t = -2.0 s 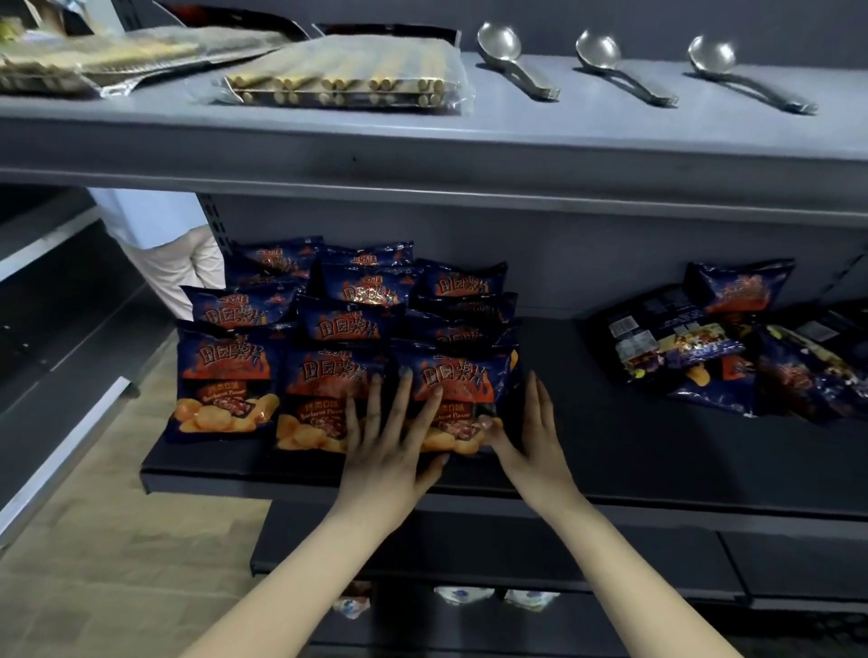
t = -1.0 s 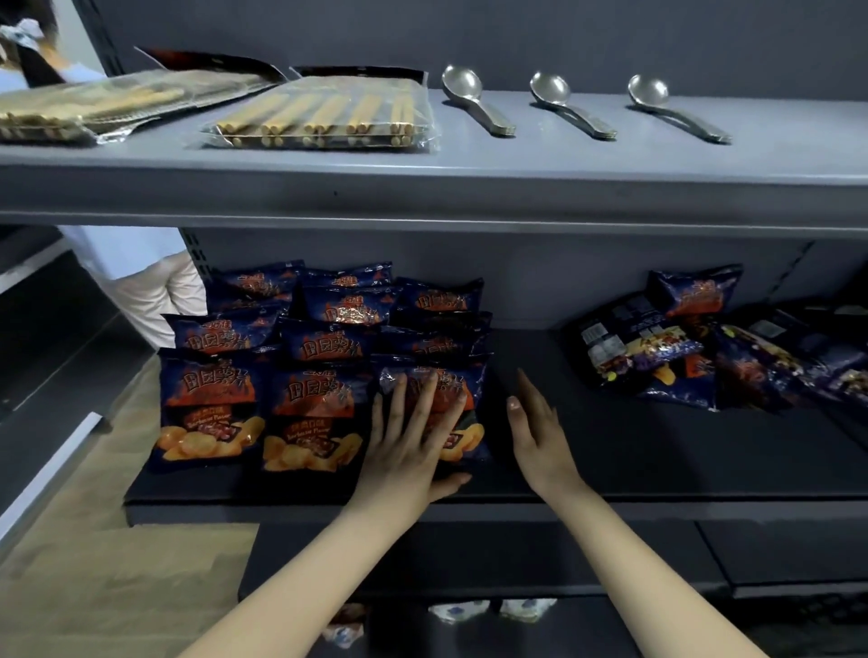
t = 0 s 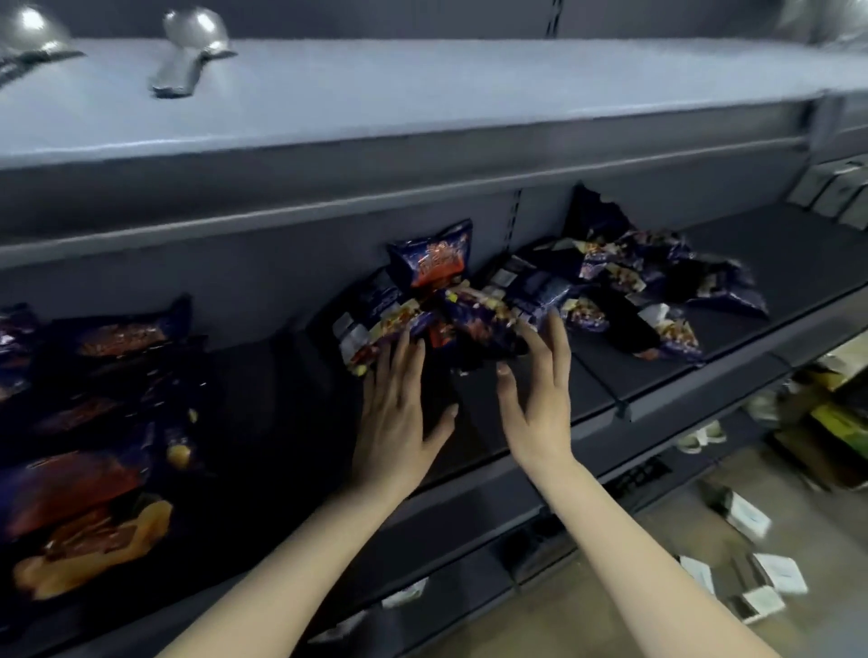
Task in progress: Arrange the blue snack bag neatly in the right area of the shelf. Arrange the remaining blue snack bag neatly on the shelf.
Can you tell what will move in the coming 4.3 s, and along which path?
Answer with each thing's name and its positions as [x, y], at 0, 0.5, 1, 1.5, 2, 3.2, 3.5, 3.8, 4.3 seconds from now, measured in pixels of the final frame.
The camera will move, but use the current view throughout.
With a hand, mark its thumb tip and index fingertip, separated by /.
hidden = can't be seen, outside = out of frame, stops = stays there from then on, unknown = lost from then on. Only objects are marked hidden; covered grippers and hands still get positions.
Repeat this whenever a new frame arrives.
blue snack bag: [481, 319] [496, 324] [480, 284] [351, 372] [296, 450] [263, 321] [252, 289] stops
left hand: [457, 404]/[421, 335] [472, 354]/[488, 300] [475, 277]/[452, 253] [329, 352]/[322, 348] [298, 428]/[296, 399] [317, 469]/[327, 425] [317, 467]/[326, 423] [357, 460]/[347, 416] [370, 377]/[376, 304]
right hand: [499, 362]/[516, 320] [502, 351]/[505, 302] [510, 312]/[552, 231] [364, 376]/[367, 352] [311, 466]/[282, 418] [289, 335]/[325, 287] [292, 348]/[314, 295] [367, 380]/[367, 333] [446, 379]/[432, 319]

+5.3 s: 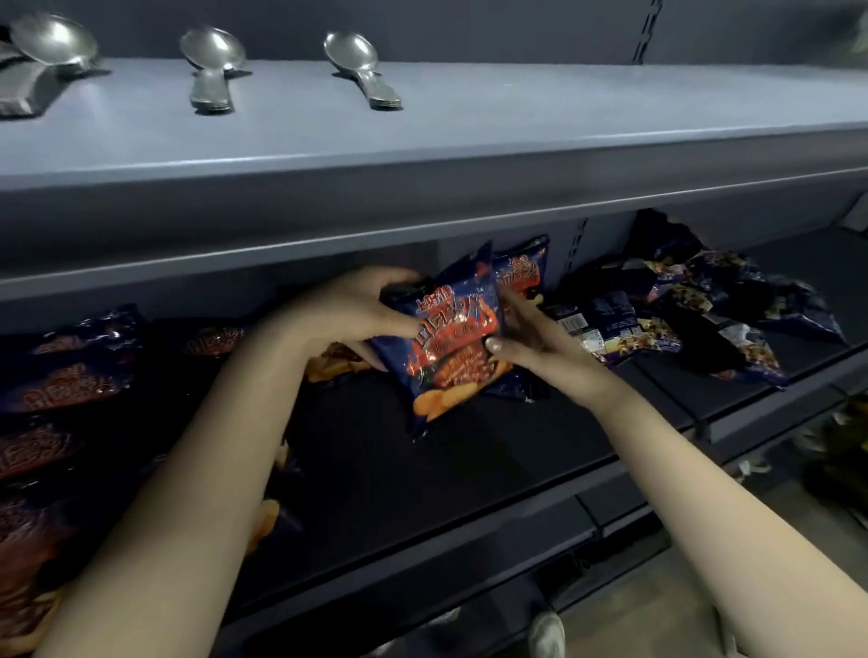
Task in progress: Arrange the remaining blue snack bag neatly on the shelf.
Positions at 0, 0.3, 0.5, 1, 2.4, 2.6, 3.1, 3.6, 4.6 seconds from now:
blue snack bag: [448, 339] [418, 399] [409, 386] [371, 378] [364, 342] stops
blue snack bag: [513, 383] [513, 383] [513, 383] [513, 383] [513, 383] [513, 383] [507, 357] [515, 353] [388, 418]
left hand: [424, 331]/[441, 279] [389, 377]/[409, 324] [375, 363]/[388, 317] [427, 502]/[425, 486] [518, 400]/[493, 330] [519, 387]/[491, 316] [517, 407]/[486, 338] [524, 395]/[491, 326] [370, 400]/[353, 383]
right hand: [484, 346]/[487, 289] [439, 398]/[434, 370] [432, 379]/[433, 353] [393, 386]/[410, 356] [540, 379]/[551, 318] [523, 389]/[525, 329] [517, 402]/[514, 341] [530, 395]/[515, 345] [413, 451]/[393, 405]

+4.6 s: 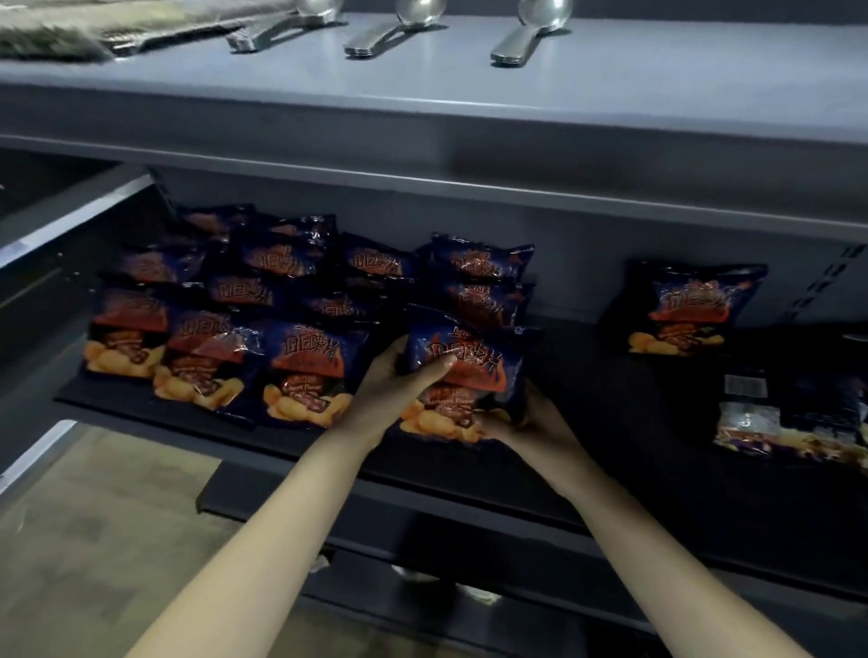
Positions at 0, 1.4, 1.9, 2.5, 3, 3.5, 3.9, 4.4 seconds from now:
blue snack bag: [461, 380] [458, 354] [458, 343] stops
blue snack bag: [787, 414] [787, 414] [787, 414] [802, 419] [750, 373] [614, 389] [544, 367] [424, 414]
left hand: [452, 357]/[445, 336] [453, 419]/[440, 348] [627, 427]/[652, 358] [786, 480]/[804, 392] [739, 418]/[741, 336] [605, 416]/[602, 401] [484, 376]/[484, 354] [421, 415]/[401, 375]
right hand: [470, 419]/[475, 373] [477, 386]/[525, 337] [696, 400]/[752, 356] [806, 478]/[864, 420] [804, 435]/[866, 366] [661, 388]/[642, 372] [576, 380]/[561, 360] [480, 436]/[473, 380]

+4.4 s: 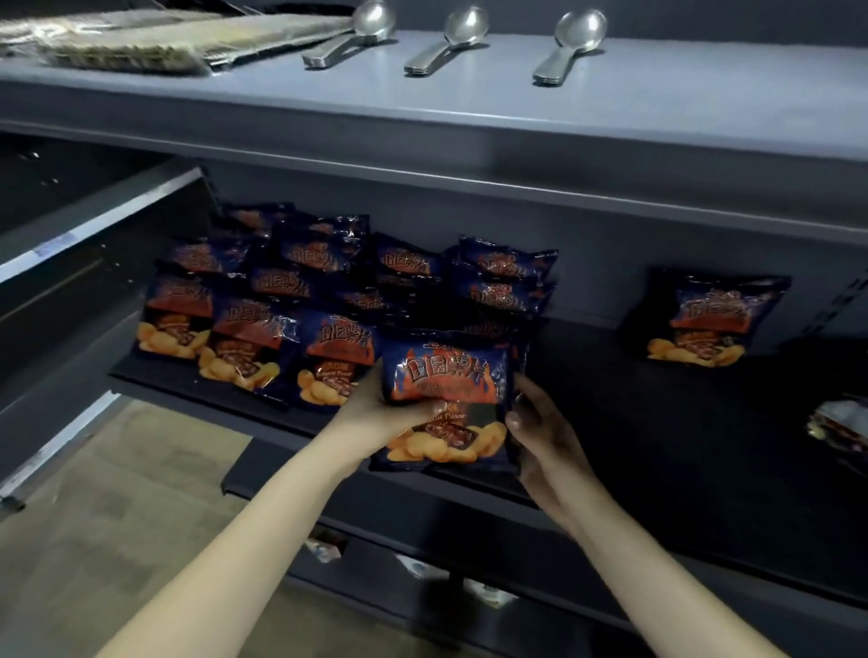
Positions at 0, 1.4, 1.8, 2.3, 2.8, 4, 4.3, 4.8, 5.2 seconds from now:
blue snack bag: [448, 403] [467, 401] [452, 403] stops
blue snack bag: [709, 319] [709, 319] [709, 319] [706, 318] [716, 330] [635, 396] [640, 364] [598, 312] [596, 308]
left hand: [445, 403]/[429, 364] [448, 432]/[441, 369] [579, 419]/[585, 345] [699, 351]/[652, 304] [720, 325]/[669, 295] [612, 372]/[597, 345] [629, 449]/[628, 408] [621, 463]/[611, 429] [616, 462]/[607, 433]
right hand: [502, 422]/[495, 373] [471, 426]/[509, 370] [600, 424]/[649, 371] [744, 431]/[792, 370] [795, 466]/[817, 413] [647, 412]/[660, 380] [647, 381]/[659, 351] [610, 330]/[632, 308] [622, 332]/[662, 314]

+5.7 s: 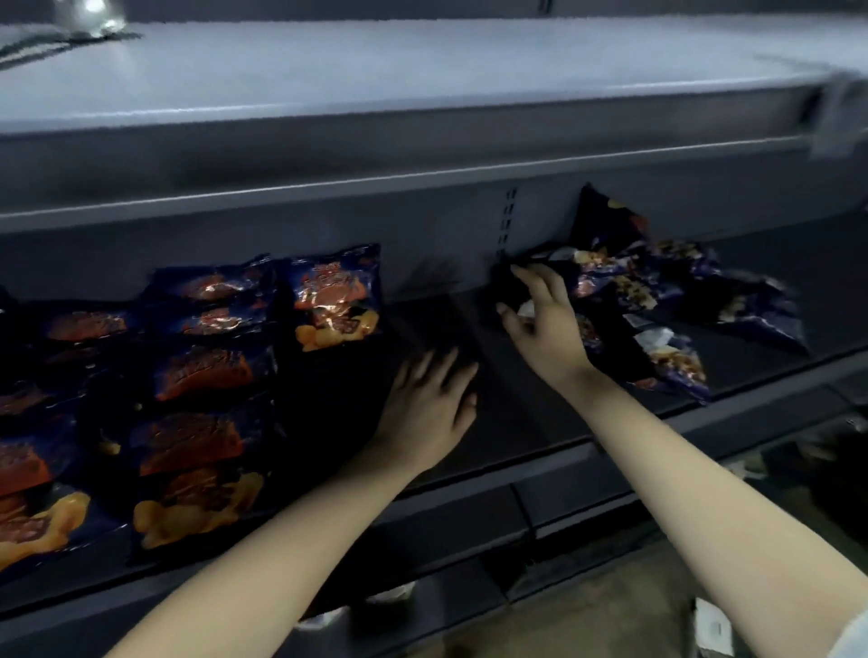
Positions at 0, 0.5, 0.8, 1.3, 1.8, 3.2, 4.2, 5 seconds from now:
blue snack bag: [665, 357] [665, 357] [665, 357] [648, 368] [674, 340] [362, 358] [344, 336] [340, 341]
left hand: [471, 398]/[466, 375] [660, 403]/[685, 325] [631, 387]/[672, 330] [606, 388]/[653, 341] [698, 350]/[691, 300] [356, 356]/[329, 330] [401, 429]/[393, 399] [397, 441]/[399, 405]
right hand: [503, 305]/[514, 267] [685, 372]/[711, 310] [661, 403]/[698, 327] [661, 407]/[679, 356] [662, 374]/[696, 315] [376, 346]/[388, 289] [357, 358]/[385, 293] [382, 353]/[414, 307]

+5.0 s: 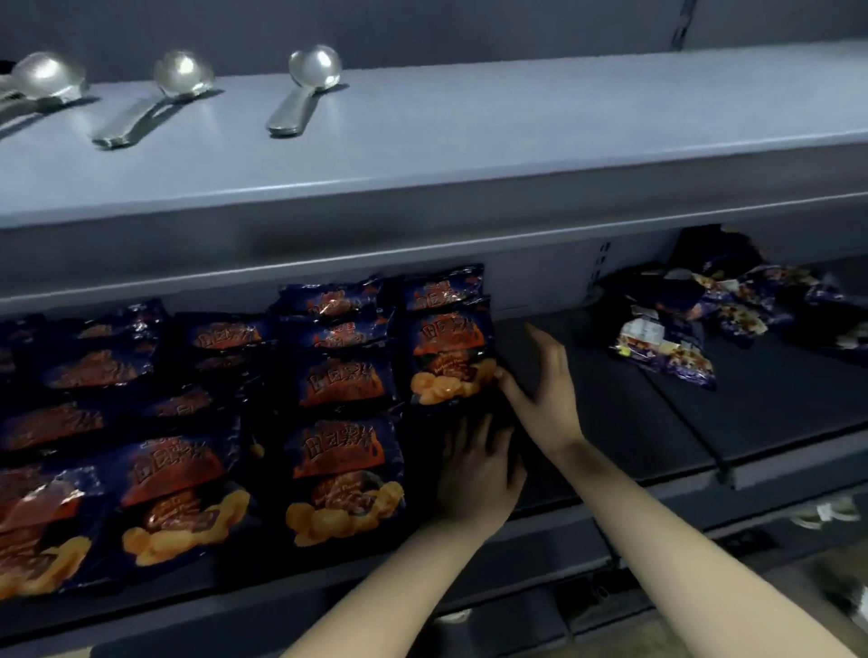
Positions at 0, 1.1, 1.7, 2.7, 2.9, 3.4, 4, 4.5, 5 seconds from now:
blue snack bag: [660, 346] [660, 346] [680, 338] [800, 348] [784, 335] [685, 341] [526, 371] [483, 386] [480, 381]
left hand: [518, 458]/[508, 422] [657, 388]/[640, 340] [663, 375]/[644, 325] [756, 353]/[736, 324] [732, 342]/[728, 322] [651, 353]/[628, 332] [493, 400]/[457, 358] [482, 420]/[417, 375] [479, 420]/[416, 373]
right hand: [497, 371]/[527, 327] [679, 377]/[688, 328] [677, 372]/[675, 322] [824, 306]/[803, 315] [863, 296]/[801, 307] [688, 374]/[668, 337] [537, 403]/[528, 370] [498, 411]/[499, 353] [488, 426]/[503, 355]

